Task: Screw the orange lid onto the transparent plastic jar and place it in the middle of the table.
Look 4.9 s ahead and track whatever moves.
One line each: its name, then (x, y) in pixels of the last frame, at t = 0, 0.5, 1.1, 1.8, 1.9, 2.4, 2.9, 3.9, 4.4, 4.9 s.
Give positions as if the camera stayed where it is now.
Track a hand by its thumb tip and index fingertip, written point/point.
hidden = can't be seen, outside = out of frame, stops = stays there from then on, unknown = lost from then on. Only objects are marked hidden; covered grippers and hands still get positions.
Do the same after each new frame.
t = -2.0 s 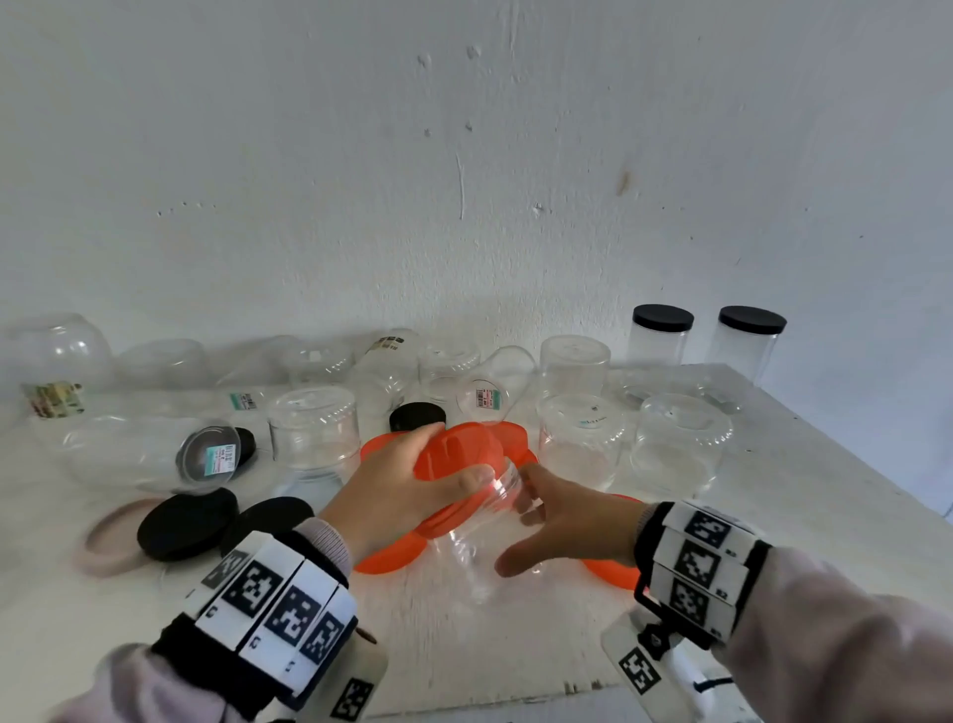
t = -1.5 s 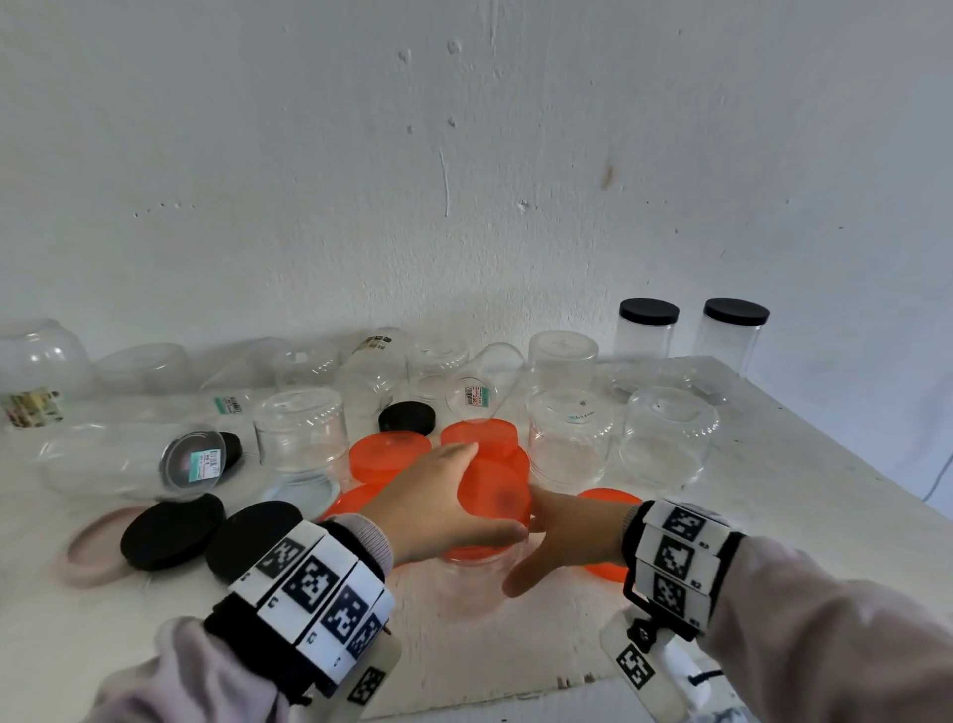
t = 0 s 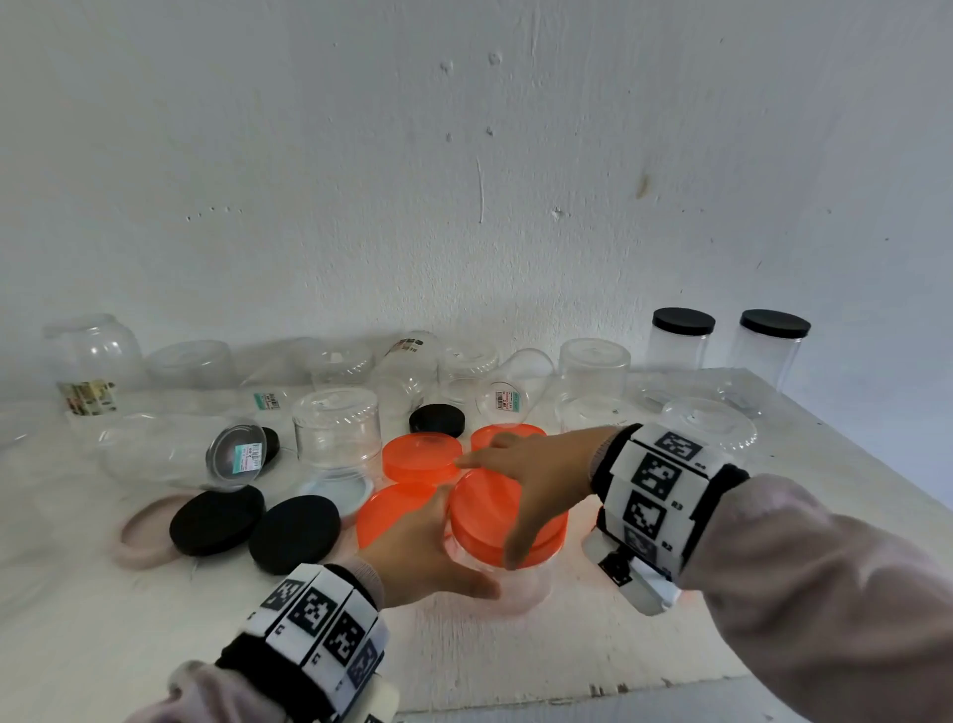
right hand: (496, 570)/(454, 459) (490, 568)/(460, 463) (473, 560)/(470, 462) (490, 564)/(463, 461) (486, 562)/(464, 466) (476, 552)/(471, 463) (471, 553)/(480, 464) (469, 561)/(474, 466) (490, 572)/(455, 471) (494, 573)/(451, 476)

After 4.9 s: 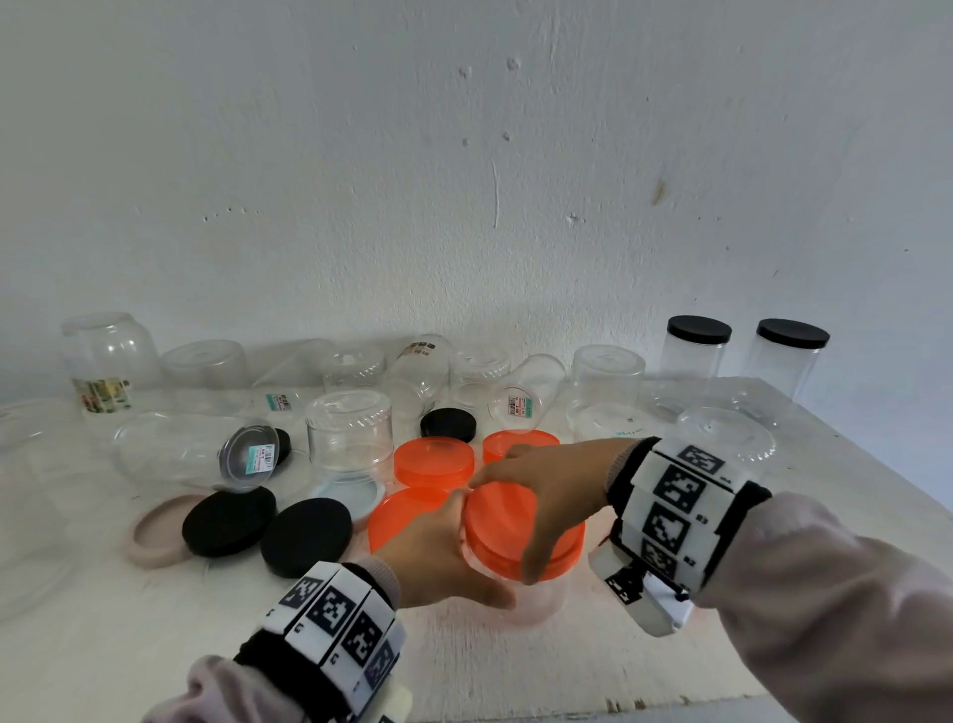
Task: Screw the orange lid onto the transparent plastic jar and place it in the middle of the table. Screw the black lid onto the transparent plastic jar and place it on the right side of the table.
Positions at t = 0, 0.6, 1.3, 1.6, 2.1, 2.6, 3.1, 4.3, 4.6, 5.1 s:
orange screw lid: (523, 528) (524, 529) (517, 527) (471, 478) (418, 404) (488, 347) (544, 363) (534, 381) stops
short transparent plastic jar: (521, 586) (523, 587) (517, 585) (485, 541) (439, 460) (490, 391) (542, 403) (533, 418) stops
tall transparent plastic jar with label: (529, 391) (529, 391) (529, 391) (529, 391) (537, 372) (568, 298) (645, 299) (595, 369) (566, 397) (512, 485)
orange screw lid: (521, 446) (521, 446) (521, 446) (521, 446) (521, 446) (521, 446) (521, 446) (525, 401) (461, 386) (473, 373)
left hand: (515, 602)/(483, 484) (519, 603)/(483, 485) (510, 610)/(485, 494) (464, 559)/(442, 461) (434, 478)/(396, 416) (511, 395)/(465, 361) (552, 404)/(502, 364) (565, 403)/(498, 442) (487, 363)/(441, 389) (490, 362)/(447, 373)
right hand: (511, 583)/(466, 483) (498, 581)/(472, 477) (514, 429)/(500, 380) (497, 429)/(483, 375) (498, 417)/(504, 378) (545, 318)/(555, 273) (645, 292)/(679, 266) (624, 359)/(620, 379) (584, 437)/(577, 434) (524, 576)/(534, 487)

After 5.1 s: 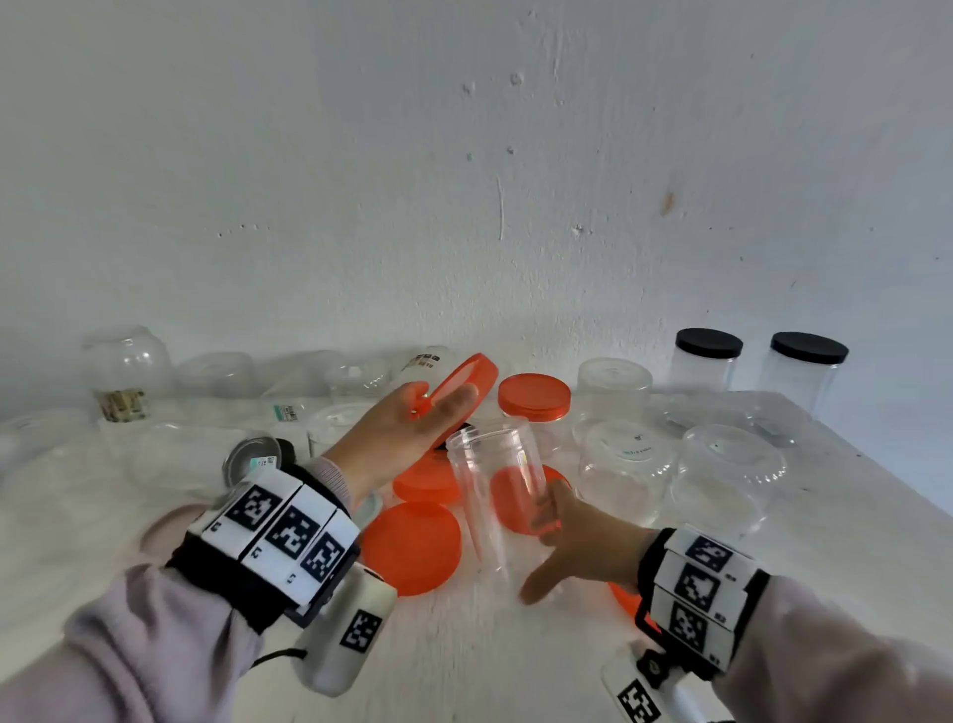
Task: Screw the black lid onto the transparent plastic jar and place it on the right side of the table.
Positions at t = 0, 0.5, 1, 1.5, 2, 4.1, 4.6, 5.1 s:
tall transparent plastic jar with label: (505, 504) (528, 529) (528, 529) (531, 529) (557, 518) (580, 500) (579, 502) (563, 506)
black screw lid: (456, 437) (456, 437) (456, 437) (456, 437) (456, 437) hidden (483, 438) (537, 397)
orange screw lid: (459, 394) (493, 431) (467, 426) (437, 539) (458, 553) stops
left hand: (472, 383)/(441, 390) (529, 455)/(498, 412) (502, 440)/(445, 387) (461, 578)/(425, 492) (498, 470)/(470, 437) unknown
right hand: (514, 599)/(530, 506) (522, 568)/(534, 469) (519, 547)/(536, 455) (520, 549)/(536, 459) (547, 542)/(562, 454) (566, 547)/(568, 451) (566, 546)/(569, 453) (551, 543)/(560, 449)

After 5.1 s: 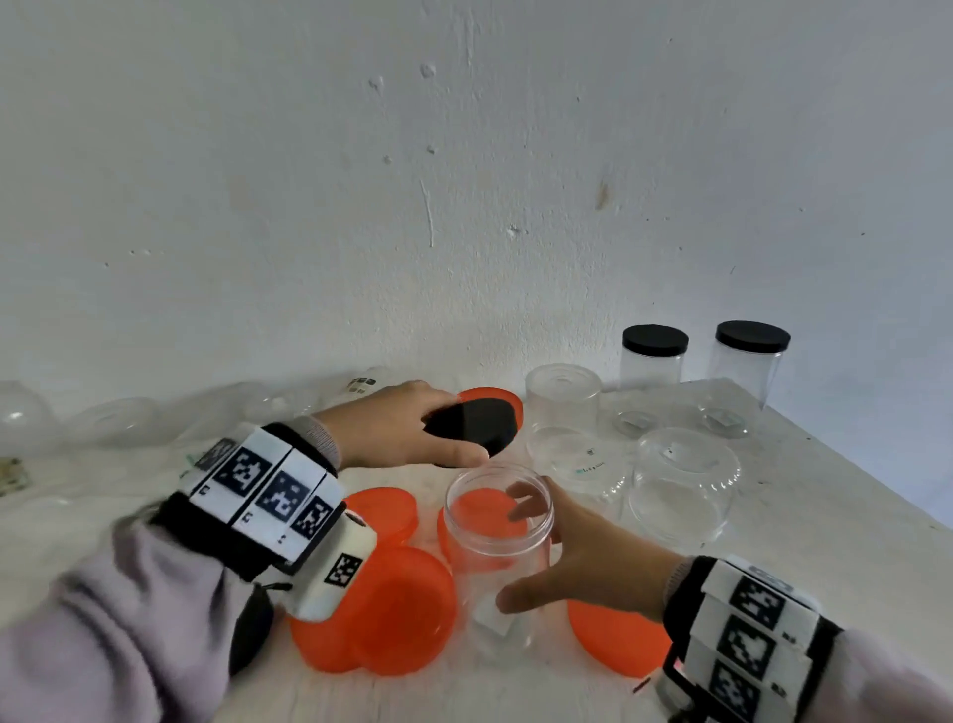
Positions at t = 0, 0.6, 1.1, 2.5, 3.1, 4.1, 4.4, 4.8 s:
tall transparent plastic jar with label: (499, 562) (500, 577) (496, 581) stops
black screw lid: (471, 426) (497, 501) (492, 510) (482, 516) stops
left hand: (494, 454)/(472, 431) (514, 542)/(498, 437) (518, 597)/(471, 468) (523, 593)/(485, 492) stops
right hand: (493, 600)/(500, 482) (489, 602)/(495, 474) (482, 535)/(474, 426) (434, 549)/(445, 475) (437, 547)/(473, 471) (442, 553)/(455, 472) (467, 566)/(427, 471) (435, 546)/(446, 468)

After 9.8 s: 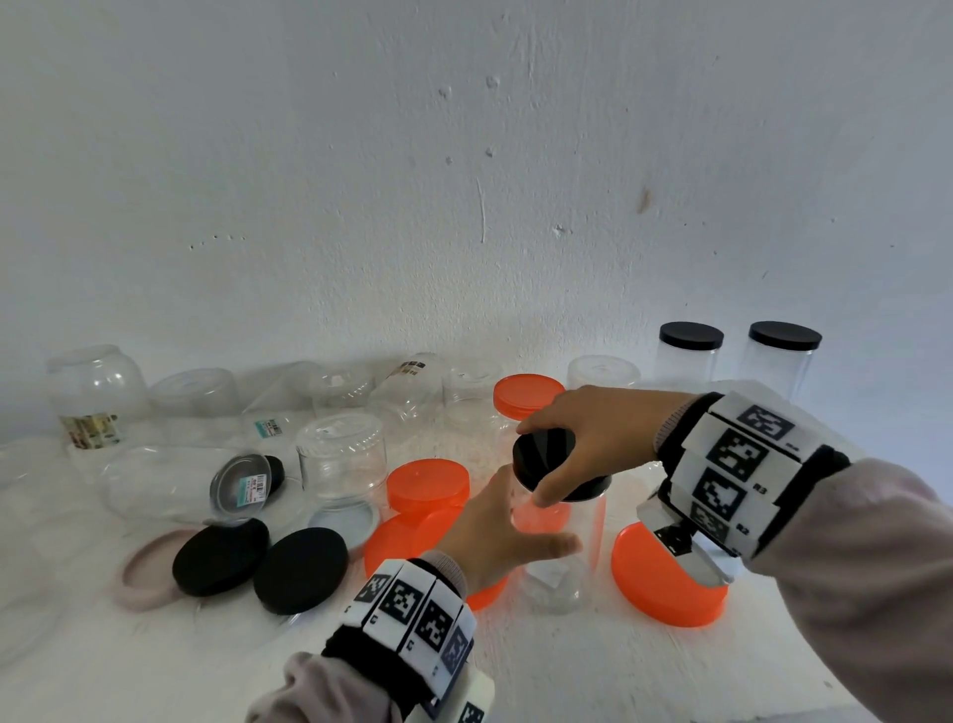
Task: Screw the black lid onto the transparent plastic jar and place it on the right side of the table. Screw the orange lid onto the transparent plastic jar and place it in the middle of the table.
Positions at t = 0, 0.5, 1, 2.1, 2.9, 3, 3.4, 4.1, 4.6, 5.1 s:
tall transparent plastic jar with label: (557, 537) (556, 537) (578, 537) (818, 425) (830, 416) stops
black screw lid: (561, 464) (561, 465) (615, 461) (841, 359) (855, 367) stops
orange screw lid: (460, 561) (460, 561) (466, 560) (501, 541) (515, 528) (514, 529) (492, 514) (444, 503) (467, 507) (540, 526)
short transparent plastic jar: hidden (727, 453) (727, 453) (727, 453) (733, 460) (740, 453) (709, 404) (541, 520) (518, 544) (531, 591)
left hand: (582, 539)/(542, 459) (583, 536)/(546, 458) (510, 580)/(490, 491) (528, 585)/(480, 481) (551, 576)/(483, 473) (549, 577)/(482, 472) (528, 537)/(460, 457) (464, 517)/(419, 444) (498, 515)/(440, 438) (569, 567)/(506, 448)
right hand: (525, 498)/(512, 439) (519, 481)/(518, 426) (578, 486)/(566, 423) (804, 380)/(835, 369) (700, 479)/(698, 404) (711, 482)/(698, 393) (687, 440)/(696, 343) (540, 560)/(550, 466) (542, 600)/(550, 502) (546, 620)/(535, 511)

